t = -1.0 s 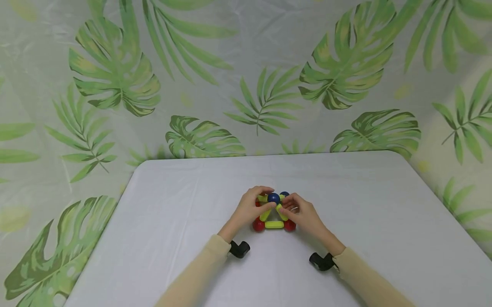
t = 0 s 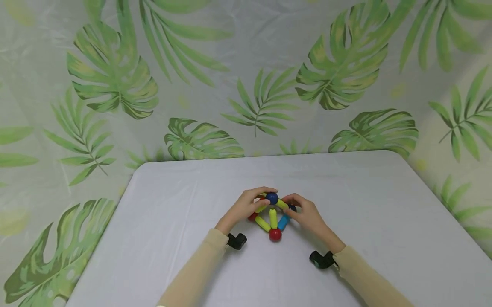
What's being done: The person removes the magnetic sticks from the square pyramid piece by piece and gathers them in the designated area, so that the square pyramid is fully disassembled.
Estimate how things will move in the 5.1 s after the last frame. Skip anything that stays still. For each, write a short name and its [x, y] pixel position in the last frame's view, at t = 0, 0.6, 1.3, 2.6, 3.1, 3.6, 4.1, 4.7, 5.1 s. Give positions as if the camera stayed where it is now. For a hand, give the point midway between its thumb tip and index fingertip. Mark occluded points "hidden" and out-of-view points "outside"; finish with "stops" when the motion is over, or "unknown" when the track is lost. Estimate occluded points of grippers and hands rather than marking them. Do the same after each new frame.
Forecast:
dark blue magnetic ball: [272, 198] [271, 197] [270, 195] [274, 200] [272, 197] [257, 176] [259, 172] stops
yellow-green magnetic stick: [273, 218] [258, 215] [260, 212] hidden hidden [261, 200] stops
yellow-green magnetic stick: [261, 208] hidden hidden hidden [279, 201] stops
yellow-green magnetic stick: [282, 205] [277, 210] [278, 214] [259, 216] stops
yellow-green magnetic stick: hidden hidden [280, 199] [277, 217] stops
red magnetic ball: [275, 235] [253, 226] [253, 223] hidden hidden [252, 199] stops
yellow-green magnetic stick: [262, 223] hidden hidden hidden hidden [267, 200] stops
light blue magnetic stick: [283, 223] [268, 225] [268, 225] hidden hidden [252, 212] stops
dark blue magnetic ball: [292, 209] [284, 226] [283, 228] [253, 227] stops
red magnetic stick: hidden hidden [284, 212] [269, 228] stops
yellow-green magnetic ball: hidden [283, 197] [286, 200] [284, 229] stops
red magnetic ball: [252, 216] hidden hidden [284, 200] stops
left hand: [276, 195] [278, 195] [276, 193] [280, 198] [277, 193] [262, 174] [263, 171] [259, 169] [262, 196]

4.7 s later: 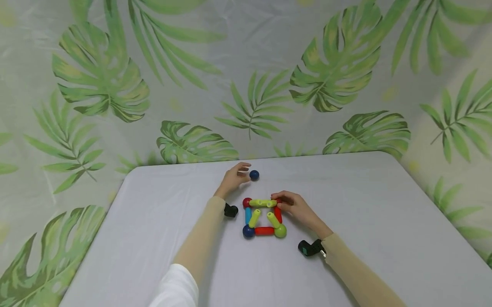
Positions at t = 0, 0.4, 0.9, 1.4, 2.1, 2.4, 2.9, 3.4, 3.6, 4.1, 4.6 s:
yellow-green magnetic stick: [255, 203] [255, 202] [256, 196] [244, 189] [212, 181] stops
yellow-green magnetic stick: [271, 203] [271, 203] [271, 203] [271, 203] [271, 203] [271, 203] [268, 202] [227, 188] [214, 189] [212, 184] [212, 184]
left hand: [254, 172] [257, 200] [262, 196] [251, 188] [219, 179] [244, 186] [270, 202] [227, 187] [213, 186] [210, 182] [259, 216]

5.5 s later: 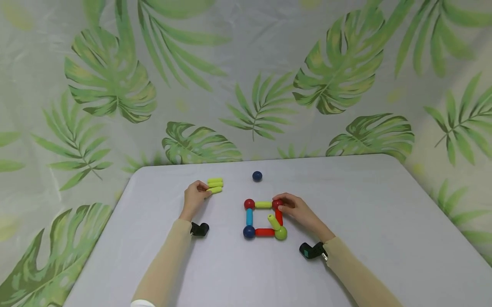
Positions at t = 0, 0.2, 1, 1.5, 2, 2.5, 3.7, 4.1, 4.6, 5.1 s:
yellow-green magnetic stick: [274, 222] [274, 222] [274, 223] [270, 222] [229, 197] [214, 194] stops
red magnetic ball: [249, 205] [249, 205] [249, 205] [249, 205] [249, 205] [249, 205] [245, 179] stops
left hand: [214, 189] [213, 187] [274, 219] [270, 218] [230, 197] [212, 191] [250, 178] [251, 174] [263, 202] [261, 203]

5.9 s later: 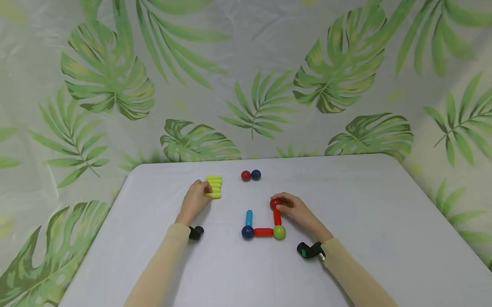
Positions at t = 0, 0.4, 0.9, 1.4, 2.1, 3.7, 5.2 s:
light blue magnetic stick: [249, 217] [249, 218] [246, 216] [213, 202] hidden [215, 200] [215, 200]
dark blue magnetic ball: [248, 232] [248, 232] [248, 232] [248, 232] [248, 232] hidden [248, 185]
red magnetic stick: [264, 232] [264, 232] [264, 232] [264, 232] [264, 232] [264, 232] [216, 205]
yellow-green magnetic ball: [280, 232] [280, 232] [280, 232] [280, 232] [280, 232] [280, 232] [267, 233]
left hand: [217, 195] [256, 212] [251, 213] [214, 199] [235, 208] unknown

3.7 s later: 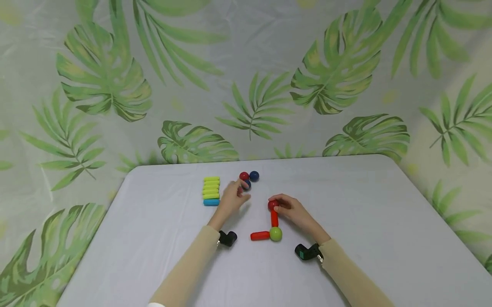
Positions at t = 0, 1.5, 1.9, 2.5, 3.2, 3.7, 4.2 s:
red magnetic stick: [260, 235] [214, 206] [212, 207] [212, 207] [212, 207] [212, 207] hidden
yellow-green magnetic ball: [275, 234] [265, 234] [251, 224] [256, 186] stops
red magnetic ball: [273, 206] [278, 209] [280, 219] [280, 221] [281, 220] [280, 220] hidden
right hand: [274, 203] [277, 207] [281, 218] stops

